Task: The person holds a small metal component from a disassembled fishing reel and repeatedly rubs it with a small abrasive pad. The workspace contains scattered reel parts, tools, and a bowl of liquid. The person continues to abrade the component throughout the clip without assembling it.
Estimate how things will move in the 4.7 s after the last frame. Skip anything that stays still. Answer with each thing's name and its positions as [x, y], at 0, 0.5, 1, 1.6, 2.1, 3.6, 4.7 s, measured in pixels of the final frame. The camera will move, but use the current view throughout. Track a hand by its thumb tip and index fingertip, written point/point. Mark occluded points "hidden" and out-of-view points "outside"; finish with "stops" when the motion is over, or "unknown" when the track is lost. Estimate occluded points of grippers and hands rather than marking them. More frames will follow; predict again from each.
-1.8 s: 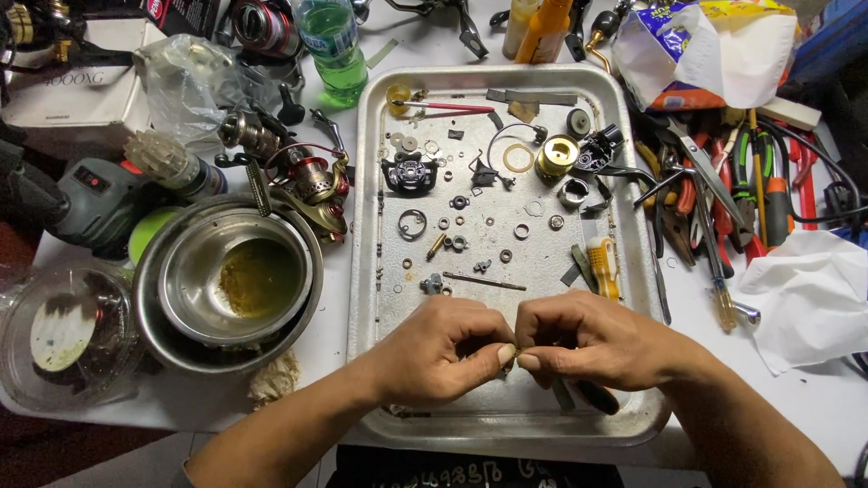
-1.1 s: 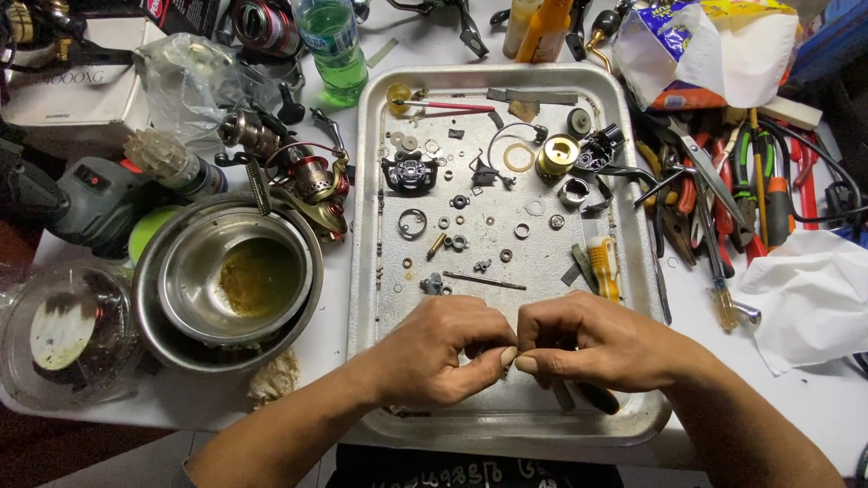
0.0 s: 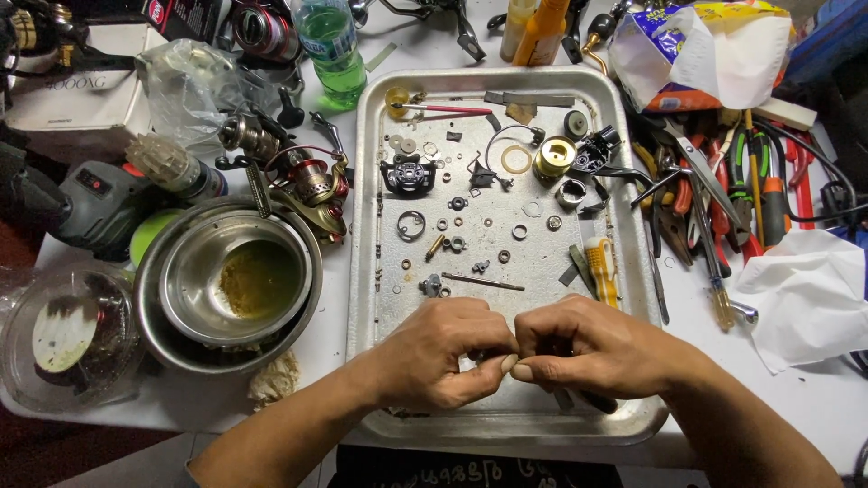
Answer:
left hand: [502, 365]/[504, 366] [511, 371]/[511, 373] [511, 375]/[505, 378] [507, 370]/[505, 374] [504, 365]/[501, 368] [503, 347]/[499, 352] [497, 317]/[496, 333]
right hand: [513, 376]/[549, 379] [519, 382]/[555, 385] [515, 389]/[547, 395] [513, 388]/[546, 390] [505, 380]/[538, 380] [505, 359]/[520, 373] [525, 320]/[530, 346]

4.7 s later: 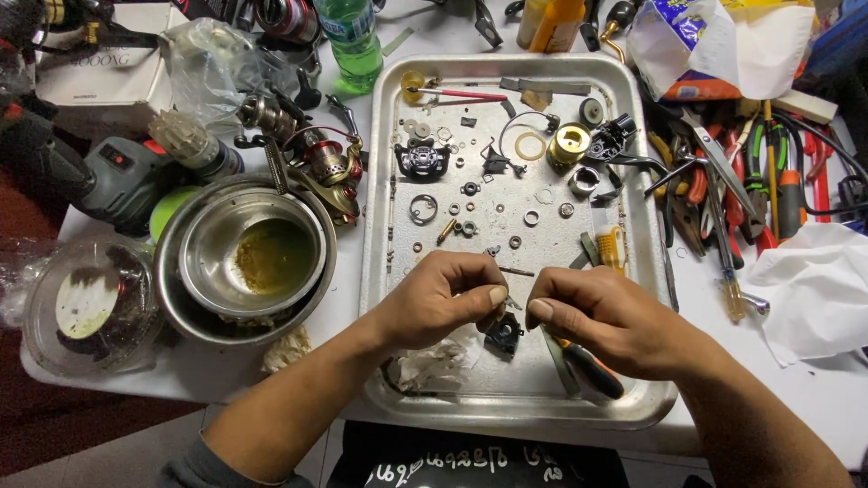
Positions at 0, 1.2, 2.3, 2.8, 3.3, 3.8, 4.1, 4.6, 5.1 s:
small metal reel pin: [505, 301] hidden hidden hidden hidden hidden hidden [519, 313] [514, 294]
left hand: [508, 295]/[506, 311] [522, 325]/[524, 333] [515, 296]/[517, 310] [516, 296]/[521, 311] [518, 295]/[522, 312] [516, 298]/[520, 313] [519, 301]/[521, 318] [515, 297]/[517, 314] [506, 290]/[516, 303]
right hand: [535, 299]/[540, 325] [525, 336]/[541, 359] [520, 311]/[528, 318] [526, 311]/[531, 326] [526, 305]/[534, 324] [523, 311]/[534, 332] [523, 311]/[532, 332] [530, 309]/[526, 329] [535, 305]/[517, 284]

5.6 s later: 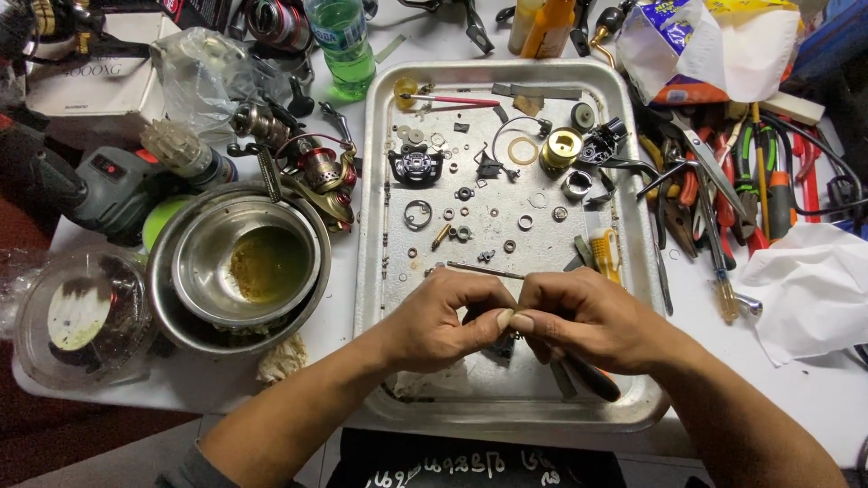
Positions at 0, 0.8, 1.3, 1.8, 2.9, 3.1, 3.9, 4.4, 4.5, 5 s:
small olive-yellow sandpaper piece: [518, 308] [514, 323] [521, 331] hidden [519, 337] [519, 333] [518, 322] hidden hidden hidden
left hand: [514, 313]/[516, 327] [511, 313]/[516, 327] [518, 323]/[522, 334] [518, 329]/[520, 340] [517, 327]/[518, 335] [513, 327]/[518, 338] [508, 310]/[512, 323] [512, 320]/[517, 331] [512, 320]/[517, 331] [499, 298]/[508, 311]
right hand: [518, 321]/[526, 339] [520, 327]/[529, 342] [522, 335]/[533, 350] [518, 347]/[538, 359] [522, 336]/[537, 354] [516, 343]/[534, 358] [524, 324]/[526, 321] [517, 328]/[526, 350] [517, 330]/[524, 352] [538, 302]/[535, 324]

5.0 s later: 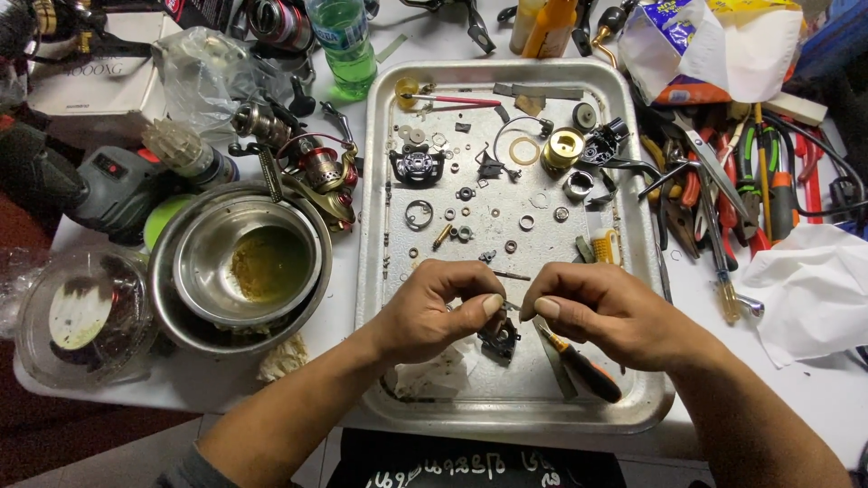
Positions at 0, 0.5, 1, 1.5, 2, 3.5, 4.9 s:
small olive-yellow sandpaper piece: hidden [517, 311] [518, 276] [515, 273] [513, 273] [512, 282] [524, 297]
left hand: [500, 298]/[509, 312] [511, 304]/[515, 315] [499, 276]/[504, 293] [519, 301]/[523, 310] [513, 298]/[516, 309] [524, 317]/[525, 331] [519, 324]/[520, 327]
right hand: [539, 303]/[536, 325] [523, 309]/[526, 319] [534, 289]/[528, 278] [520, 280]/[528, 286] [514, 273]/[536, 299] [510, 288]/[530, 302] [530, 293]/[549, 331]

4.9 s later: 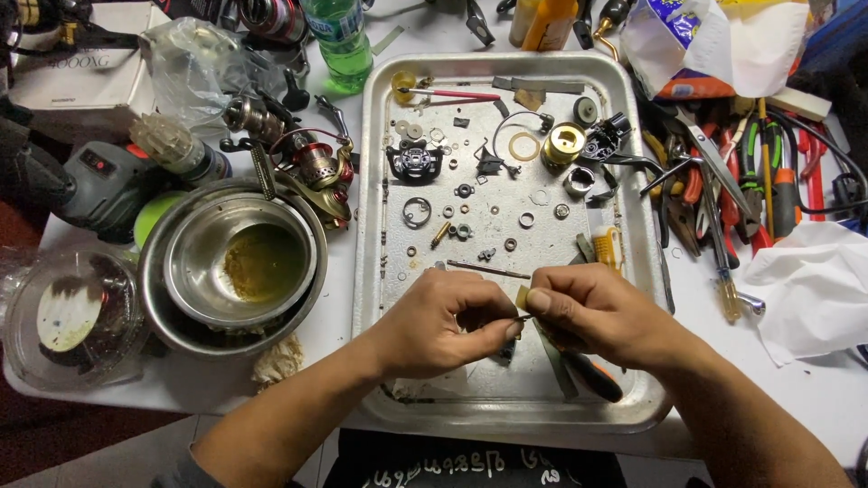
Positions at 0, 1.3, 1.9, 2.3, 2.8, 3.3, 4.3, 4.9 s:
small olive-yellow sandpaper piece: [525, 298] [509, 312] [537, 287] [539, 296] [534, 297] [514, 319] [503, 330] [501, 331]
small metal reel pin: [523, 319] hidden [494, 283] [507, 303] [517, 313] hidden hidden hidden
left hand: [521, 327]/[522, 329] [517, 321]/[525, 321] [486, 288]/[497, 290] [500, 303]/[510, 302] [505, 308]/[519, 303] [514, 320]/[526, 316] [516, 326]/[525, 328] [519, 327]/[530, 332]
right hand: [531, 293]/[551, 332] [516, 309]/[543, 341] [546, 281]/[565, 322] [547, 299]/[553, 330] [547, 294]/[555, 334] [519, 312]/[545, 332] [512, 320]/[538, 331] [510, 319]/[541, 333]

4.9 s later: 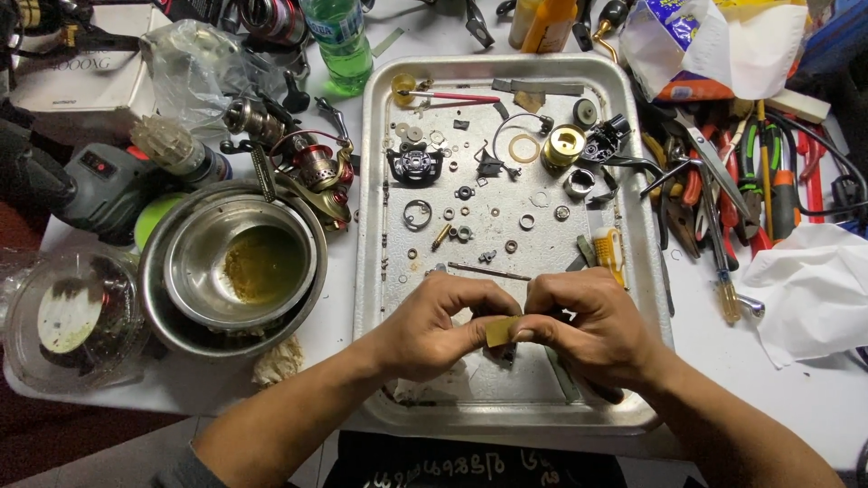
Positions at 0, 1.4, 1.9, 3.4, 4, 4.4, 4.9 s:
small olive-yellow sandpaper piece: [500, 332] [522, 294] [525, 295] [512, 276] [509, 275] [514, 285] [524, 291]
left hand: [519, 328]/[530, 333] [502, 302]/[515, 291] [507, 305]/[516, 291] [512, 294]/[517, 317] [513, 294]/[518, 315] [514, 300]/[515, 329] [516, 304]/[522, 330]
right hand: [510, 320]/[541, 334] [543, 286]/[538, 310] [543, 290]/[528, 296] [523, 281]/[516, 294] [520, 285]/[514, 284] [522, 299]/[524, 315] [527, 308]/[530, 327]

